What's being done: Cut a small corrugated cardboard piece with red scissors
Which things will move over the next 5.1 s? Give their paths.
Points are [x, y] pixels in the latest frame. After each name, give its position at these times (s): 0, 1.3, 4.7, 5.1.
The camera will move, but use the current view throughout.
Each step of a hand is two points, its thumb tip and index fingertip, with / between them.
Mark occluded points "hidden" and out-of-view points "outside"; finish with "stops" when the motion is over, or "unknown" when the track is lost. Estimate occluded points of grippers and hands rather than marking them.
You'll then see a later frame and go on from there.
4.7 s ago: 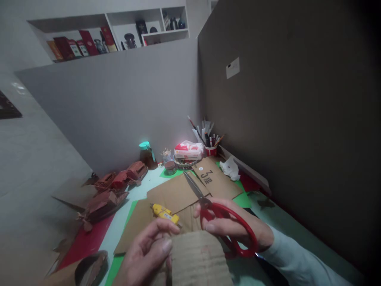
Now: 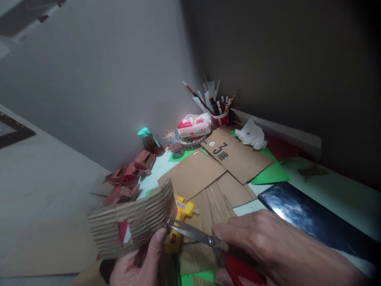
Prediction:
small corrugated cardboard piece with slot: hidden [138, 217] [128, 225] [136, 220]
right hand: [229, 270]/[228, 279] [220, 253]/[218, 256] [219, 267]/[229, 271] [232, 261]/[236, 260]

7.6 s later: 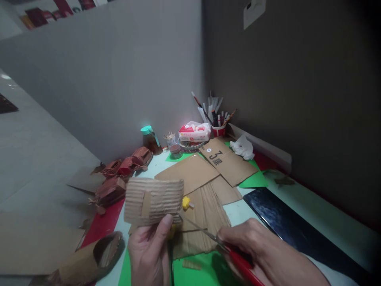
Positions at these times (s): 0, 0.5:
red-handled scissors: [224, 246] [248, 227]
left hand: [168, 210]/[163, 201] [151, 205]/[146, 189]
right hand: [220, 242]/[231, 271] [228, 229]/[231, 240]

